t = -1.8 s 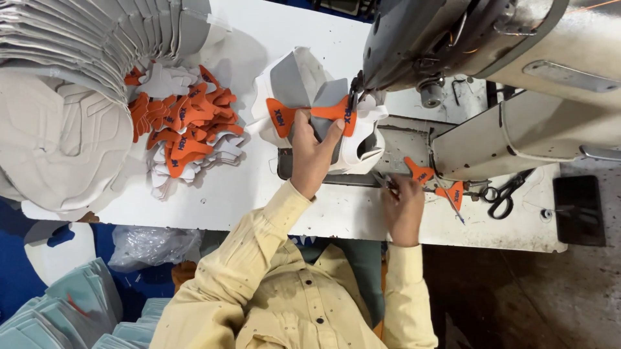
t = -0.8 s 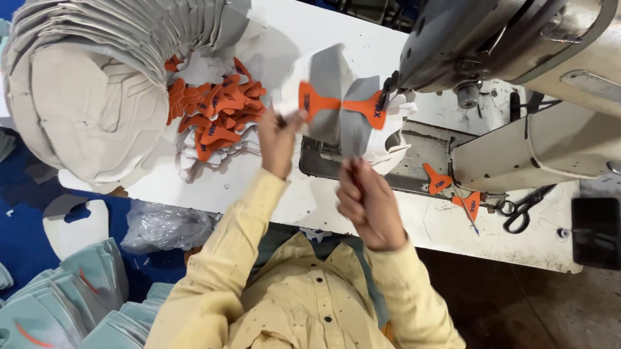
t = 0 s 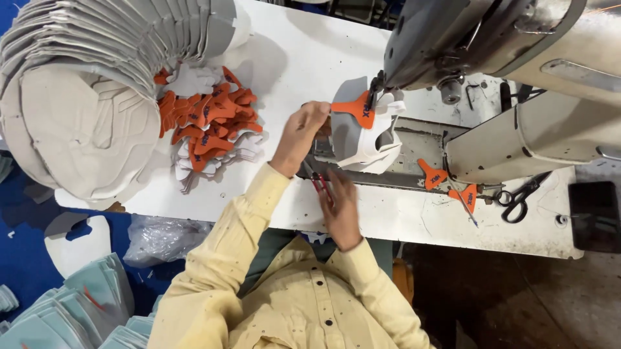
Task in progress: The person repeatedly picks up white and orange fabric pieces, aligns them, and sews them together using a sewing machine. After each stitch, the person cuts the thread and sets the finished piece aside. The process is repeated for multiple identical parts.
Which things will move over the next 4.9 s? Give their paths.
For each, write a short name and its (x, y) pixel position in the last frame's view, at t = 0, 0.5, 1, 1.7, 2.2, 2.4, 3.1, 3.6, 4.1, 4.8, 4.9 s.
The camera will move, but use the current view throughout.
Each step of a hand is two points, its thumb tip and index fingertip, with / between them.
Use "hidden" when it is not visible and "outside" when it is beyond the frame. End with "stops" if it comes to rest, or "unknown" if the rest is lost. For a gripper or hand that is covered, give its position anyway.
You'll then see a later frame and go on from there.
red thread snips: (317, 181) (340, 181) stops
grey and white shoe upper: (363, 131) (373, 129) (370, 122) (369, 120) (368, 120) (367, 117) (373, 119) (372, 121) (374, 116) (384, 99) (385, 99)
left hand: (324, 108)/(333, 113) (365, 112)/(367, 108) (364, 95)/(365, 92) (363, 91)/(360, 88) (363, 100)/(358, 94) (318, 109)/(319, 105) (347, 133)/(354, 105) (353, 154)/(357, 130) (370, 151)/(372, 127) (347, 116)/(353, 105) (348, 109)/(352, 100)
right hand: (324, 192)/(331, 171) (364, 164)/(368, 148) (378, 149)/(378, 127) (394, 134)/(392, 113) (397, 129)/(394, 110) (397, 128)/(393, 109) (391, 142)/(388, 117) (405, 122)/(393, 112) (413, 103)/(395, 95) (426, 133)/(419, 124) (525, 135)/(522, 128)

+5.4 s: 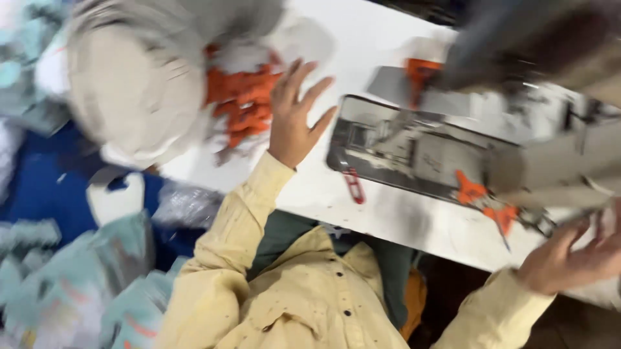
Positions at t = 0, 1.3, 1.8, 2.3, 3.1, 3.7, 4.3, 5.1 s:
grey and white shoe upper: (131, 92) (264, 157) (370, 158) (369, 154) (365, 153) (362, 155) (346, 159) (356, 153)
left hand: (335, 107)/(331, 79) (172, 153)/(145, 140) (394, 186)/(387, 162) (381, 187)/(366, 145) (377, 189)/(364, 190) (375, 187)/(357, 165) (269, 117)/(257, 104) (238, 142)/(247, 138)
right hand: (584, 224)/(615, 207) (365, 218)/(353, 202) (394, 206)/(419, 177) (401, 192)/(401, 177) (396, 194)/(399, 176) (399, 194)/(394, 177) (381, 188)/(390, 179) (388, 184)/(395, 176)

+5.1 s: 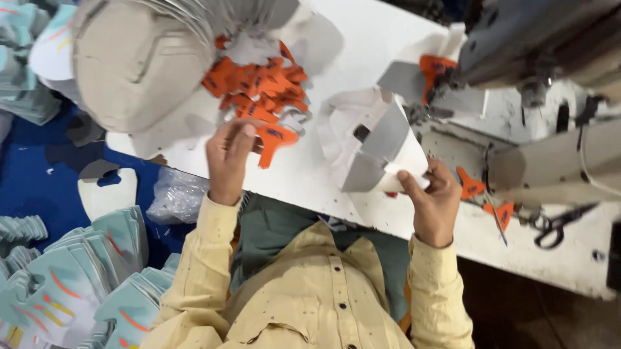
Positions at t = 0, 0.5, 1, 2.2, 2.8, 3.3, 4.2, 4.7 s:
grey and white shoe upper: (374, 141) (386, 140) (384, 142) (381, 141) (373, 139) (375, 144) (412, 200) (436, 123)
orange HRX logo patch: (271, 139) (374, 182) (391, 169) (392, 170) (384, 174) (384, 178) (397, 201) (425, 120)
left hand: (253, 129)/(261, 126) (375, 179)/(378, 168) (390, 167)/(386, 159) (391, 168)/(386, 159) (382, 175)/(374, 155) (384, 183)/(374, 167) (394, 207)/(398, 165) (423, 125)/(423, 83)
right hand: (404, 173)/(410, 167) (407, 176)/(413, 164) (407, 176)/(412, 163) (404, 177)/(411, 165) (393, 181)/(402, 169) (391, 186)/(402, 174) (440, 232)/(407, 187) (463, 150)/(441, 111)

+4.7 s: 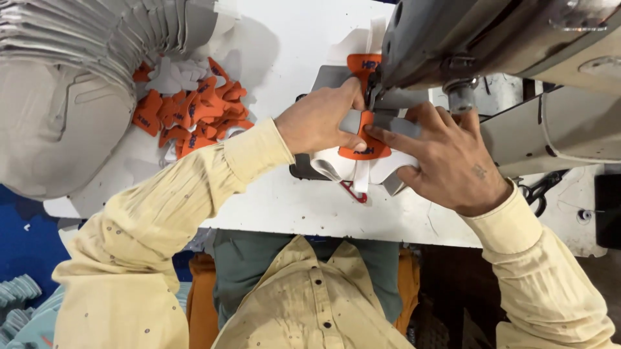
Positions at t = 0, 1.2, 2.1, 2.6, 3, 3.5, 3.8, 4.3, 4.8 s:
red thread snips: (353, 191) (353, 191) (353, 191) (353, 191) (353, 191) (353, 191) (353, 191) (353, 191) (339, 199)
grey and white shoe upper: (354, 73) (354, 73) (370, 66) (362, 26) (362, 26) (362, 26) (362, 26) (300, 85) (299, 95)
grey and white shoe upper: (376, 145) (379, 125) (378, 112) (356, 113) (354, 115) (355, 133) (362, 133) (362, 128) (361, 139)
orange HRX logo patch: (365, 143) (364, 118) (355, 96) (350, 91) (350, 91) (349, 117) (358, 128) (356, 116) (357, 120)
left hand: (364, 148)/(356, 104) (358, 117)/(357, 75) (355, 88)/(400, 54) (342, 93)/(348, 52) (343, 95)/(346, 51) (342, 127)/(336, 108) (356, 141)/(345, 119) (355, 127)/(341, 112) (353, 132)/(341, 116)
right hand: (408, 169)/(377, 134) (409, 158)/(387, 127) (370, 153)/(373, 114) (411, 130)/(385, 107) (414, 137)/(383, 108) (425, 93)/(421, 88) (404, 89)/(388, 69) (385, 98)/(379, 75) (341, 208)/(341, 193)

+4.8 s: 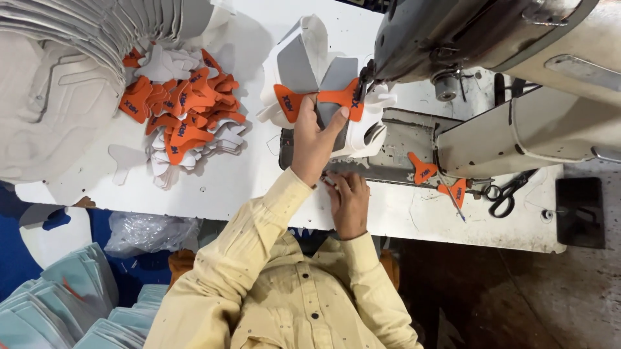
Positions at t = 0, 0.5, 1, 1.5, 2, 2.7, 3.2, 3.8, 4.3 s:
red thread snips: (328, 180) (319, 160) (312, 124) (316, 112) (312, 160) (307, 152) stops
grey and white shoe upper: (294, 73) (297, 80) (291, 76) (289, 79) (281, 80) hidden hidden hidden hidden
orange HRX logo patch: (349, 98) (350, 101) (350, 101) (350, 101) (350, 101) (349, 91) (350, 82) (346, 71) (347, 75)
left hand: (345, 108)/(334, 93) (277, 100)/(270, 93) (272, 99)/(263, 91) (271, 107)/(263, 102) (256, 105)/(250, 97) (351, 99)/(350, 91) (352, 89)/(349, 85) (348, 81)/(343, 73) (317, 92)/(312, 61)
right hand: (330, 188)/(330, 173) (329, 160)/(310, 171) (319, 123)/(303, 134) (325, 112)/(309, 125) (312, 164)/(303, 170) (353, 148)/(358, 127) (355, 146)/(358, 120) (380, 124)/(377, 102) (381, 123)/(379, 102)

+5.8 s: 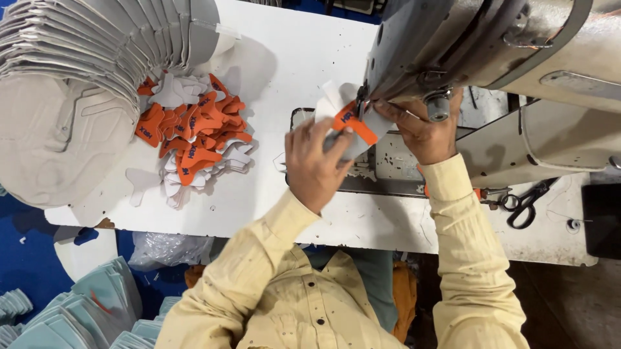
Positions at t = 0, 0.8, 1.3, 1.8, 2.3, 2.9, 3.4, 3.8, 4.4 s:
grey and white shoe upper: (351, 128) (372, 102) (358, 102) stops
orange HRX logo patch: (351, 120) (355, 88) stops
grey and white shoe upper: (64, 141) (64, 141) (52, 147) (32, 174) (333, 183) (326, 168) (319, 168) stops
left hand: (352, 162)/(349, 132) (336, 113)/(335, 104) (68, 163)/(9, 188) outside (301, 190)/(282, 164) (349, 204)/(336, 176) (339, 210)/(330, 210) (337, 212)/(328, 209) (334, 210)/(322, 204)
right hand: (394, 111)/(376, 107) (558, 178)/(604, 159) (432, 223)/(444, 200) (351, 228)/(339, 224) (358, 217)/(375, 190) (364, 211)/(365, 193) (370, 206)/(356, 196) (363, 210)/(358, 194) (366, 212)/(354, 200)

